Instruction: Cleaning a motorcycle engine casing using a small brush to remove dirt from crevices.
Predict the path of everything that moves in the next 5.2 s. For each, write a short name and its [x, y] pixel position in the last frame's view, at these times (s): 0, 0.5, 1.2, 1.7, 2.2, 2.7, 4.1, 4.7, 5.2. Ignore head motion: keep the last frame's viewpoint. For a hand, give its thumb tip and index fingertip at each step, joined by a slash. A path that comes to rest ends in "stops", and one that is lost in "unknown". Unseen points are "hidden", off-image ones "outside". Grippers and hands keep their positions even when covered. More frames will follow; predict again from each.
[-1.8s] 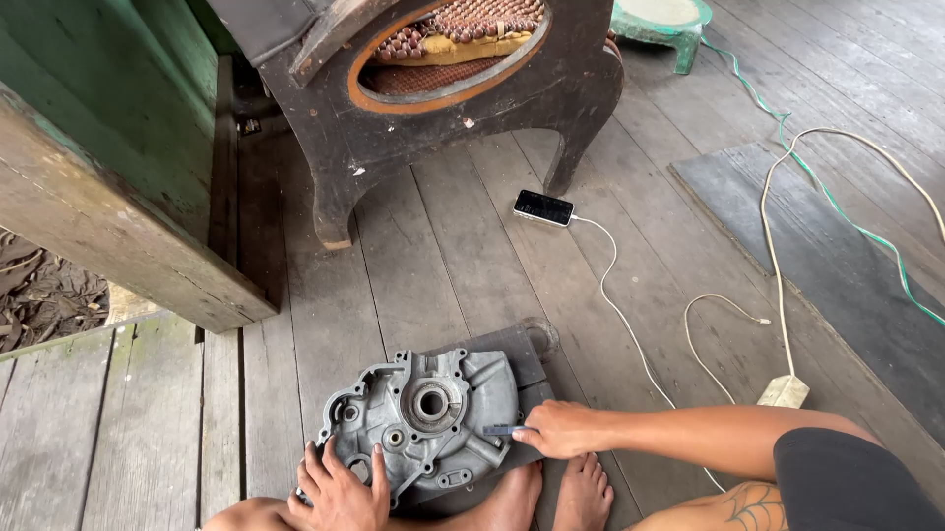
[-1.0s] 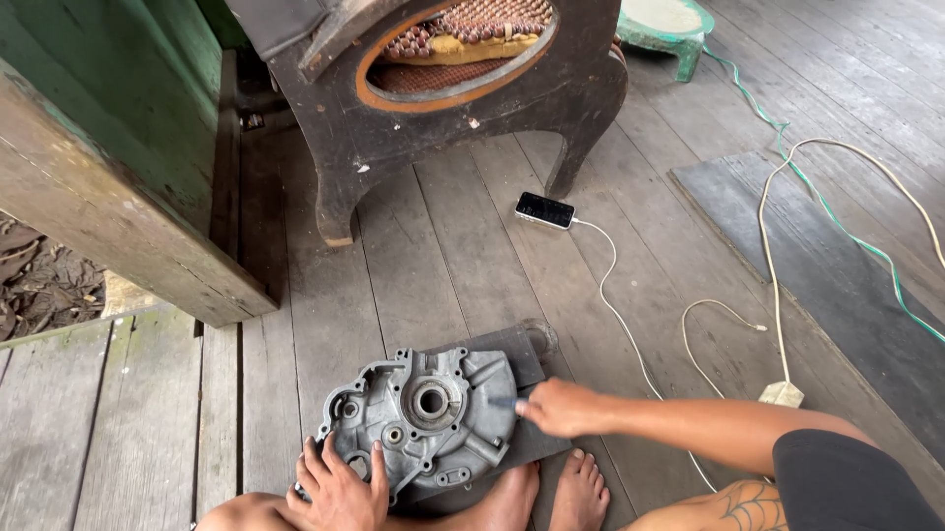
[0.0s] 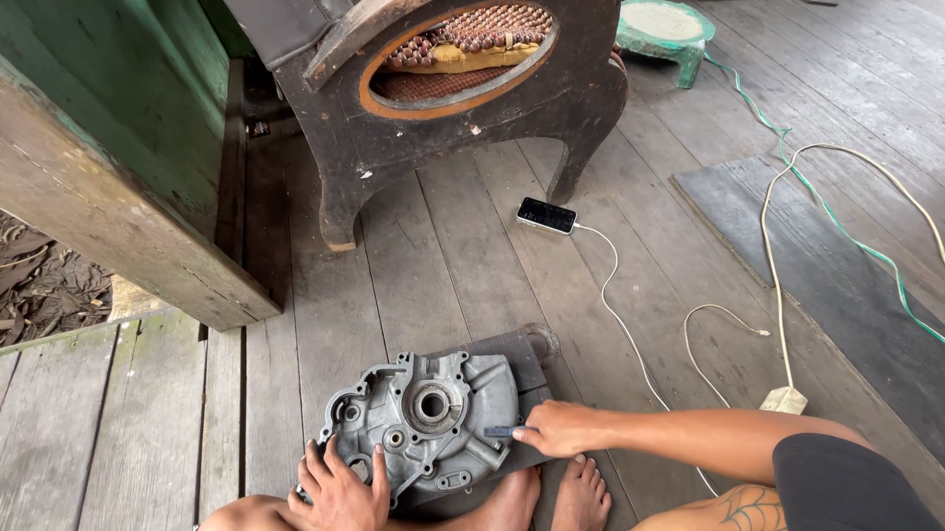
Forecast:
small blue brush: [514, 431] [518, 427] [525, 418] [514, 437] [523, 429] [556, 437] [532, 390] [537, 426] [547, 408]
left hand: [378, 447]/[327, 442] [379, 448]/[328, 442] [381, 451]/[329, 442] [379, 449]/[328, 441] [381, 451]/[332, 442] [371, 474]/[327, 460] [376, 472]/[331, 461] stops
right hand: [523, 433]/[551, 445] [525, 429]/[552, 441] [528, 417]/[554, 431] [523, 439]/[552, 451] [531, 432]/[556, 441] [571, 448]/[569, 447] [535, 398]/[528, 392] [534, 435]/[531, 424] [550, 416]/[541, 405]

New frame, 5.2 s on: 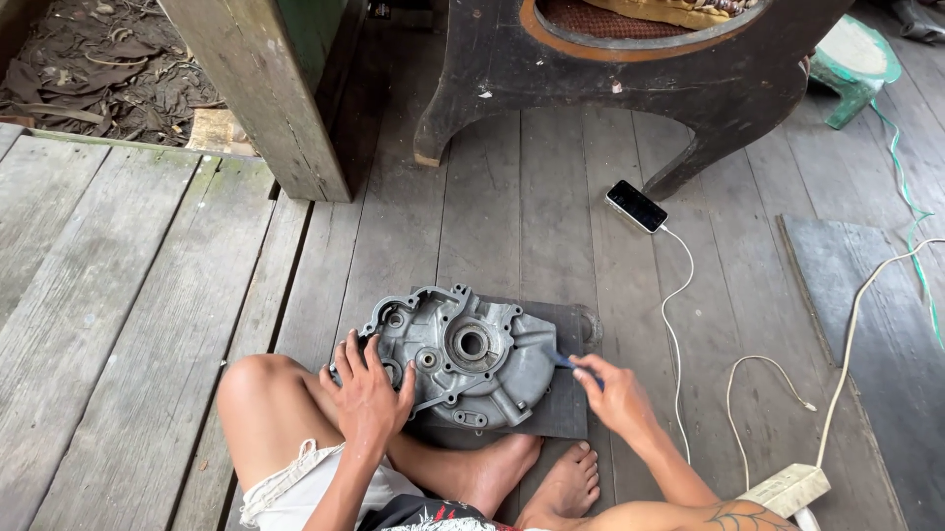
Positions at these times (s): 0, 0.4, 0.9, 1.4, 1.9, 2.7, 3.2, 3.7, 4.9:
small blue brush: [580, 369] [570, 376] [576, 373] [549, 403] [559, 391] [546, 394] [578, 381] [556, 394] [577, 370]
right hand: [581, 376]/[575, 364] [568, 386]/[565, 375] [582, 383]/[574, 369] [553, 412]/[543, 403] [560, 401]/[549, 390] [549, 404]/[541, 390] [588, 389]/[576, 381] [558, 405]/[547, 392] [576, 377]/[567, 368]

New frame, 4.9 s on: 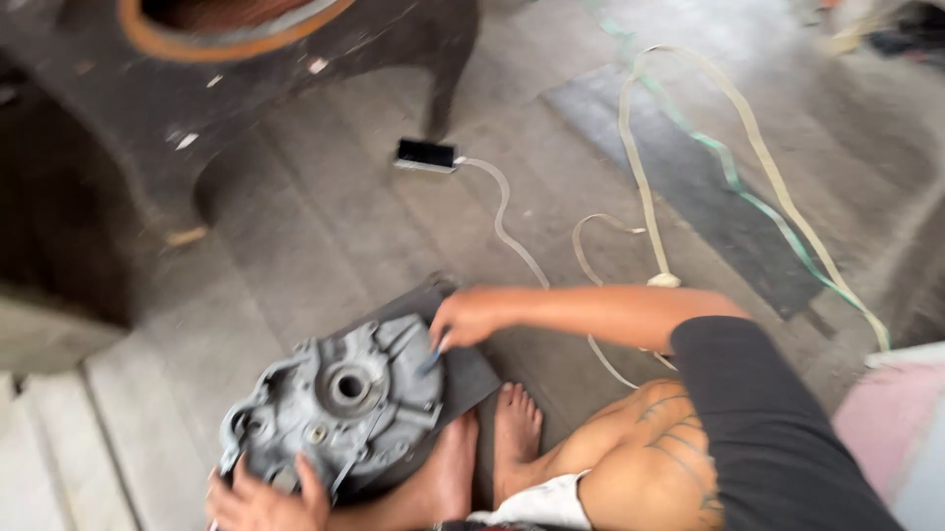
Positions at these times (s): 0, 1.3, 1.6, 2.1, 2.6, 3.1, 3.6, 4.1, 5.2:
small blue brush: [442, 344] [428, 318] [380, 337] [376, 340] [364, 331] [359, 332] [367, 346] [357, 340] [371, 344]
left hand: [301, 460]/[242, 457] [235, 481]/[216, 486] [243, 476]/[236, 489] [242, 475]/[240, 488] [235, 472]/[236, 485] [233, 465]/[234, 475] [231, 467]/[231, 476] stops
right hand: [444, 351]/[433, 348] [432, 320]/[430, 314] [382, 333]/[389, 324] [377, 336]/[385, 325] [362, 327]/[371, 313] [355, 337]/[369, 323] [366, 357]/[371, 337] [358, 349]/[370, 335] [369, 350]/[378, 317]

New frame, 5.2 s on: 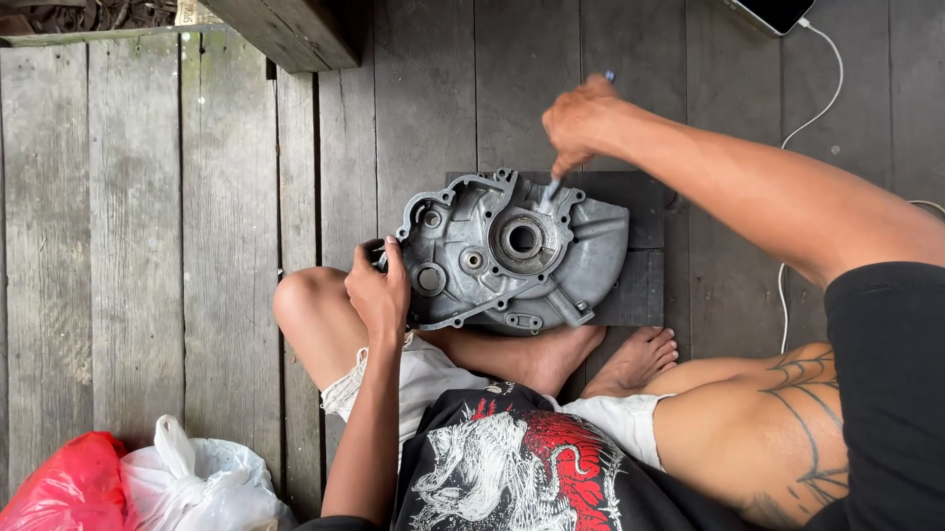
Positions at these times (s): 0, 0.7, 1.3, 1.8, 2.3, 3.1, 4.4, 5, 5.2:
small blue brush: [560, 174] [586, 159] [574, 167] [588, 158] [525, 156] [558, 123] [608, 244] [616, 247] [626, 242]
right hand: [556, 181]/[583, 145] [577, 167]/[596, 156] [571, 176]/[600, 152] [587, 165]/[607, 136] [525, 164]/[554, 145] [552, 134]/[580, 112] [594, 255]/[631, 251] [602, 258]/[638, 251] [610, 250]/[648, 252]

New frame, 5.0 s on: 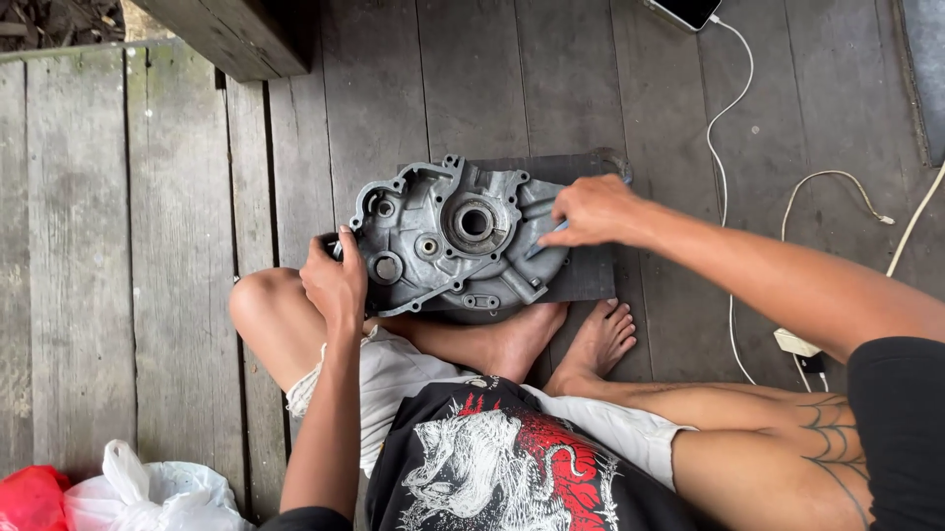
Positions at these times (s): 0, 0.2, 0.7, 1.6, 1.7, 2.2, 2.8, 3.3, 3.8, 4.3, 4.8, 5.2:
small blue brush: [557, 230] [565, 225] [574, 191] [586, 217] [588, 194] [570, 176] [573, 177] [570, 169] [591, 179] [567, 170] [573, 204] [567, 191]
left hand: [343, 230]/[339, 240] [343, 230]/[338, 240] [340, 230]/[335, 240] [335, 228]/[332, 239] [336, 229]/[331, 242] [336, 228]/[333, 241] [340, 226]/[334, 241] [339, 224]/[332, 238] [340, 223]/[336, 242] [344, 220]/[339, 240] [343, 212]/[340, 233] [342, 210]/[341, 232]
right hand: [545, 241]/[577, 234] [551, 233]/[586, 234] [566, 195]/[589, 196] [572, 216]/[598, 227] [581, 190]/[610, 210] [561, 178]/[593, 192] [562, 174]/[597, 188] [561, 167]/[595, 185] [587, 172]/[619, 191] [558, 166]/[595, 185] [567, 204]/[589, 220] [582, 200]/[564, 188]

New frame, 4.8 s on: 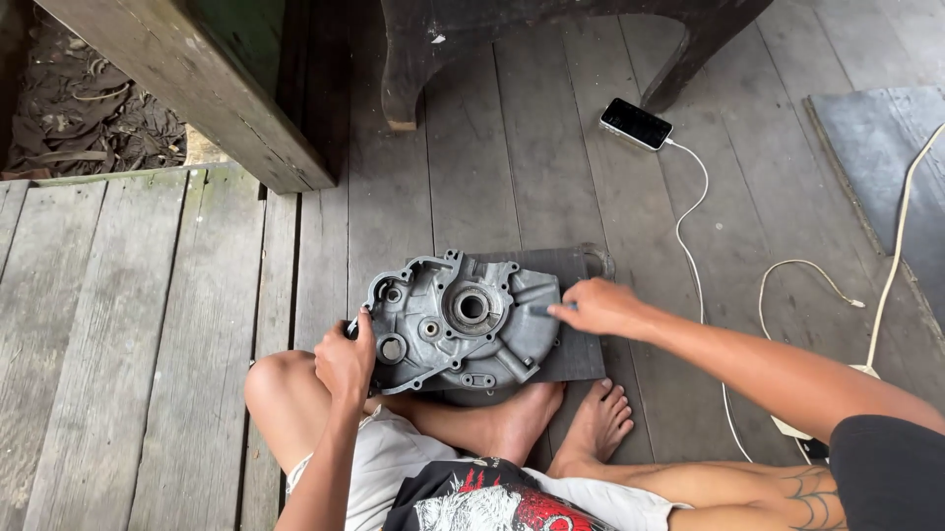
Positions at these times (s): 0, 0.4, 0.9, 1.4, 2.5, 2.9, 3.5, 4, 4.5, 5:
small blue brush: [563, 308] [556, 296] [536, 326] [550, 318] [584, 315] [569, 302] [563, 299] [564, 314] [555, 334] [551, 344]
right hand: [556, 308]/[578, 322] [569, 304]/[554, 294] [552, 336]/[522, 322] [566, 328]/[541, 321] [606, 335]/[579, 315] [591, 317]/[568, 303] [557, 302]/[557, 296] [554, 318]/[555, 317] [545, 339]/[545, 332] [543, 350]/[544, 344]

